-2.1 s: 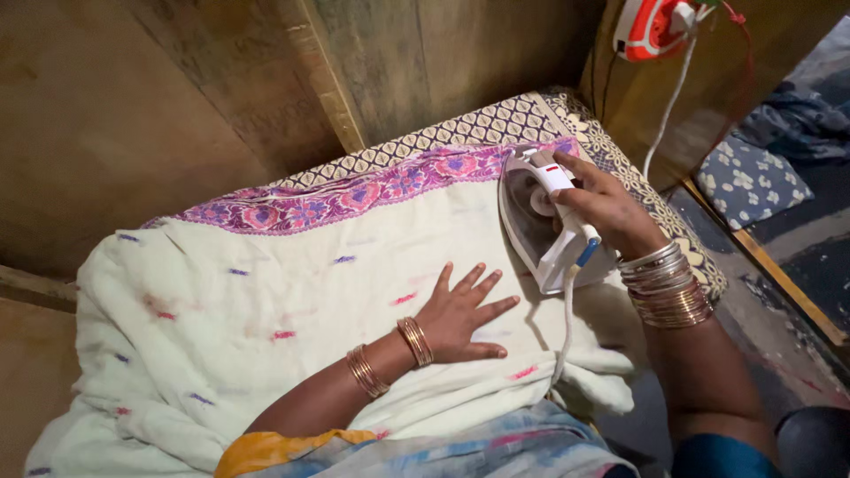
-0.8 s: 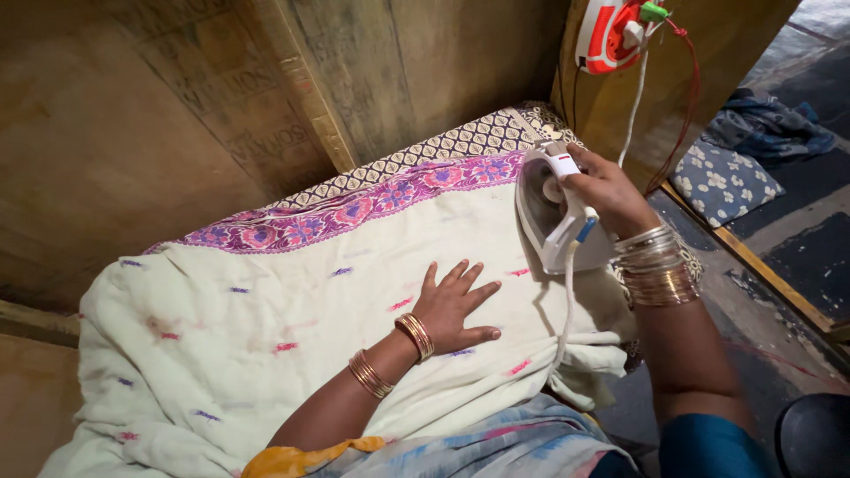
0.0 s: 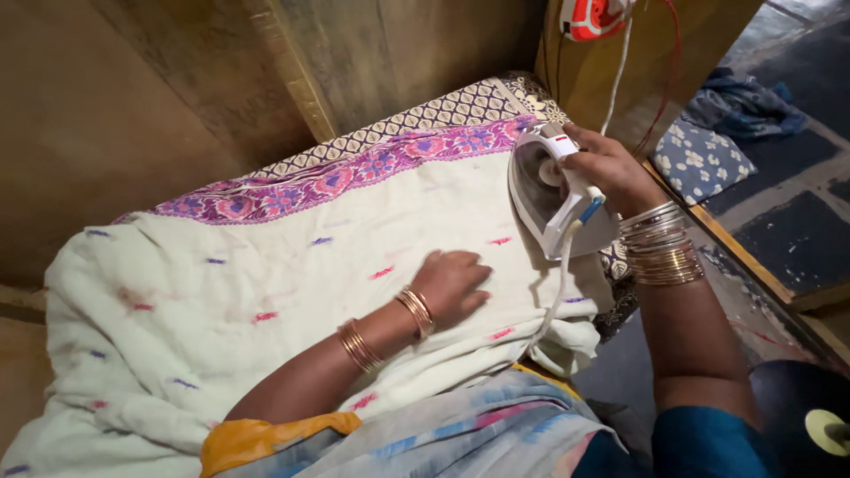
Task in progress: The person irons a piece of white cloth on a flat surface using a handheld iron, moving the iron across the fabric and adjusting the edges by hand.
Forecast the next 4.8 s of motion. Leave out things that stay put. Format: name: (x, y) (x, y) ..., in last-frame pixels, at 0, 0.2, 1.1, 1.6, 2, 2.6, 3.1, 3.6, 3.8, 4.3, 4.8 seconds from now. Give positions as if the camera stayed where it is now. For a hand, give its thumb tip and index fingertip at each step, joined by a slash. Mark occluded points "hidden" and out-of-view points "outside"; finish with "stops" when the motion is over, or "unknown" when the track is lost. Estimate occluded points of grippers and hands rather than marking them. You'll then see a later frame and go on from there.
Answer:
white and grey electric iron: (555, 190) (551, 190) (548, 188) (552, 191) (552, 188) (532, 175) (503, 159) (523, 166) (524, 164) (515, 166) (501, 158)
left hand: (489, 304)/(490, 270) (539, 350)/(544, 347) (564, 373)/(574, 359) (649, 387)/(663, 381) (453, 213)/(438, 184) (409, 145)/(394, 125) (394, 140)/(394, 135) (409, 149)/(406, 149) (404, 147)/(405, 143) (412, 140)/(410, 136) (413, 140)/(409, 141)
right hand: (569, 161)/(562, 133) (561, 160)/(551, 135) (556, 155)/(550, 127) (560, 158)/(557, 130) (565, 161)/(560, 129) (539, 157)/(525, 124) (508, 141)/(491, 112) (536, 152)/(511, 123) (539, 151)/(513, 118) (527, 154)/(504, 121) (507, 144)/(485, 110)

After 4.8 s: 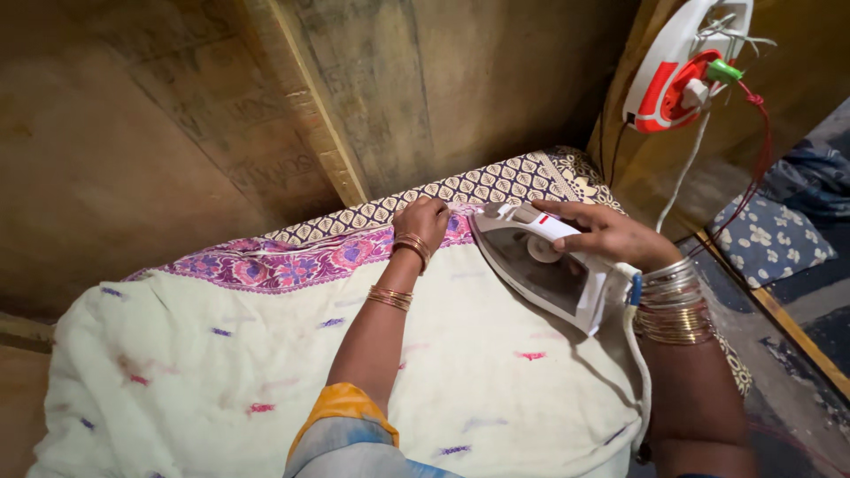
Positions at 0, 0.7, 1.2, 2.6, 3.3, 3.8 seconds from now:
white and grey electric iron: (545, 259) (570, 262) (582, 271) (571, 265) (563, 261) (557, 260)
left hand: (449, 213)/(444, 212) (442, 210)/(439, 210) (485, 222)/(483, 211) (494, 209)/(493, 208) (475, 214)/(466, 212) (469, 213)/(463, 213)
right hand: (553, 247)/(530, 203) (587, 253)/(560, 209) (603, 261)/(577, 219) (582, 254)/(559, 211) (574, 247)/(553, 208) (568, 249)/(546, 208)

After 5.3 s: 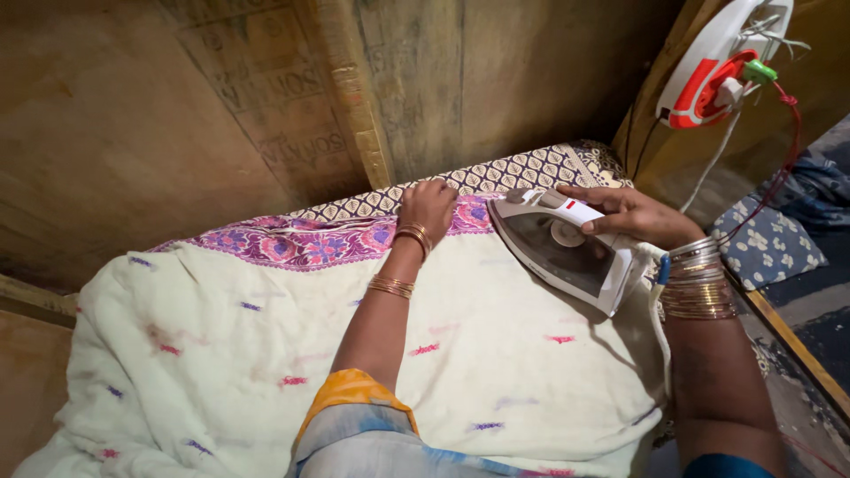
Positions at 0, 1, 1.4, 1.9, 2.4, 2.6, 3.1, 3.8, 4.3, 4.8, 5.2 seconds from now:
white and grey electric iron: (566, 244) (562, 250) (568, 251) (575, 252) (576, 250) (570, 250) (570, 250) (571, 249) (573, 248) (574, 252) (570, 290)
left hand: (455, 202)/(454, 196) (464, 213)/(466, 208) (467, 205)/(462, 205) (466, 208)/(463, 207) (463, 207)/(463, 203) (464, 204)/(461, 201) (465, 209)/(451, 199) (447, 210)/(423, 204) (509, 289)/(496, 242) (461, 283)/(443, 241) (467, 279)/(448, 238)
right hand: (584, 232)/(556, 191) (579, 239)/(556, 201) (592, 241)/(568, 204) (595, 240)/(566, 202) (592, 239)/(566, 197) (587, 238)/(564, 198) (581, 237)/(558, 199) (583, 238)/(562, 200) (592, 237)/(565, 198) (588, 232)/(569, 193) (581, 270)/(563, 229)

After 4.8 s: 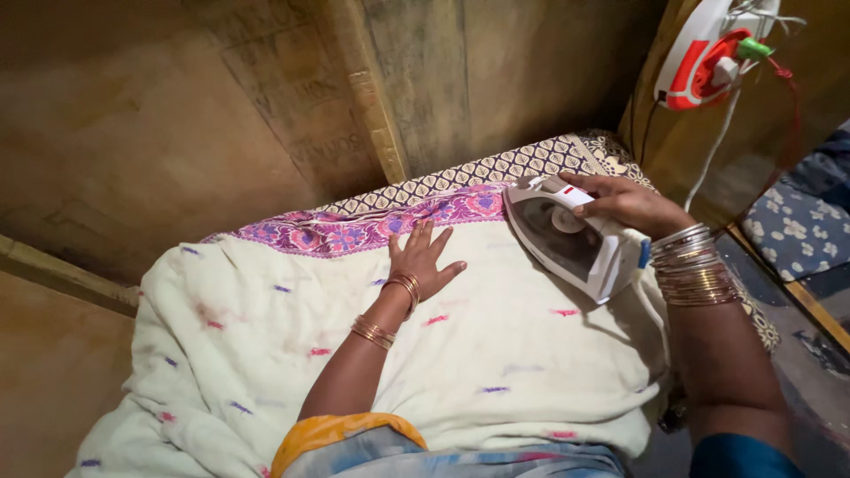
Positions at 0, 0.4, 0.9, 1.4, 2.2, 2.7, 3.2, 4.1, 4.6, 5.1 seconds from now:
white and grey electric iron: (568, 232) (563, 267) (536, 237) (553, 252) (548, 245) (544, 244) (545, 245) (533, 232) (531, 235) (534, 240)
white cloth with pink floral border: (376, 329) (374, 326) (374, 326) (374, 326) (371, 315) stops
left hand: (465, 266)/(448, 228) (470, 262)/(453, 225) (467, 265)/(450, 227) (455, 248)/(443, 229) (479, 199)/(475, 194) (477, 195)/(475, 195) (479, 191)/(476, 192) (482, 189)/(481, 186) (461, 191)/(457, 192) (469, 192)/(466, 192)
right hand: (579, 213)/(563, 179) (571, 247)/(557, 211) (539, 213)/(529, 184) (566, 235)/(549, 205) (555, 231)/(548, 197) (551, 230)/(541, 199) (550, 230)/(542, 200) (537, 217)/(533, 182) (533, 219)/(525, 182) (542, 227)/(532, 194)

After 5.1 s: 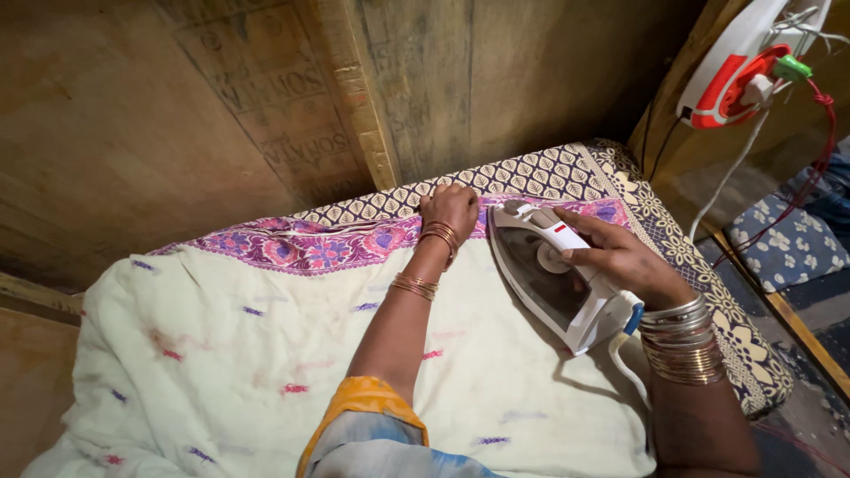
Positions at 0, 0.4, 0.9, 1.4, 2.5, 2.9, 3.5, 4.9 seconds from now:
white and grey electric iron: (554, 271) (557, 271) (556, 270) (537, 260) (542, 260) (540, 258) (548, 271) (540, 267)
left hand: (477, 204)/(474, 203) (487, 206)/(484, 205) (483, 200)/(482, 201) (468, 206)/(459, 203) (402, 191)/(395, 187) (455, 209)/(454, 204) (466, 209)/(463, 202) (475, 197)/(473, 197)
right hand: (566, 258)/(553, 217) (565, 257)/(558, 216) (563, 257)/(557, 215) (549, 247)/(538, 205) (555, 251)/(541, 206) (551, 247)/(542, 199) (563, 258)/(543, 221) (547, 256)/(533, 215)

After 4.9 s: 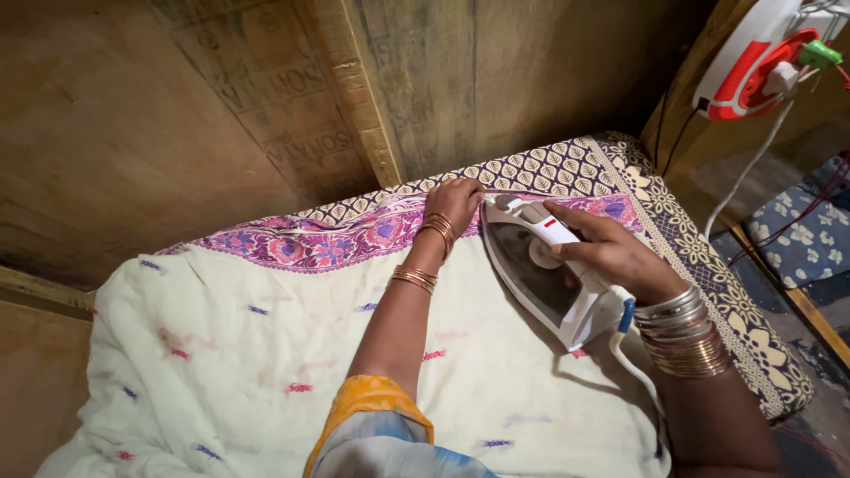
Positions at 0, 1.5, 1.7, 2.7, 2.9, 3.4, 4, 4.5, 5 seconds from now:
white and grey electric iron: (547, 264) (540, 263) (539, 261) (530, 254) (530, 255) (531, 261) (516, 249) (527, 264) (505, 257)
left hand: (482, 193)/(480, 192) (467, 191)/(464, 193) (469, 191)/(467, 191) (453, 195)/(451, 197) (452, 192)/(449, 193) (449, 194)/(453, 193) (443, 205)/(451, 193) (424, 199)/(425, 193) (424, 204)/(441, 201)
right hand: (555, 253)/(541, 212) (547, 249)/(535, 206) (551, 248)/(532, 206) (541, 243)/(523, 197) (541, 244)/(523, 201) (543, 249)/(524, 208) (526, 233)/(509, 197) (532, 250)/(513, 210) (517, 239)/(504, 200)

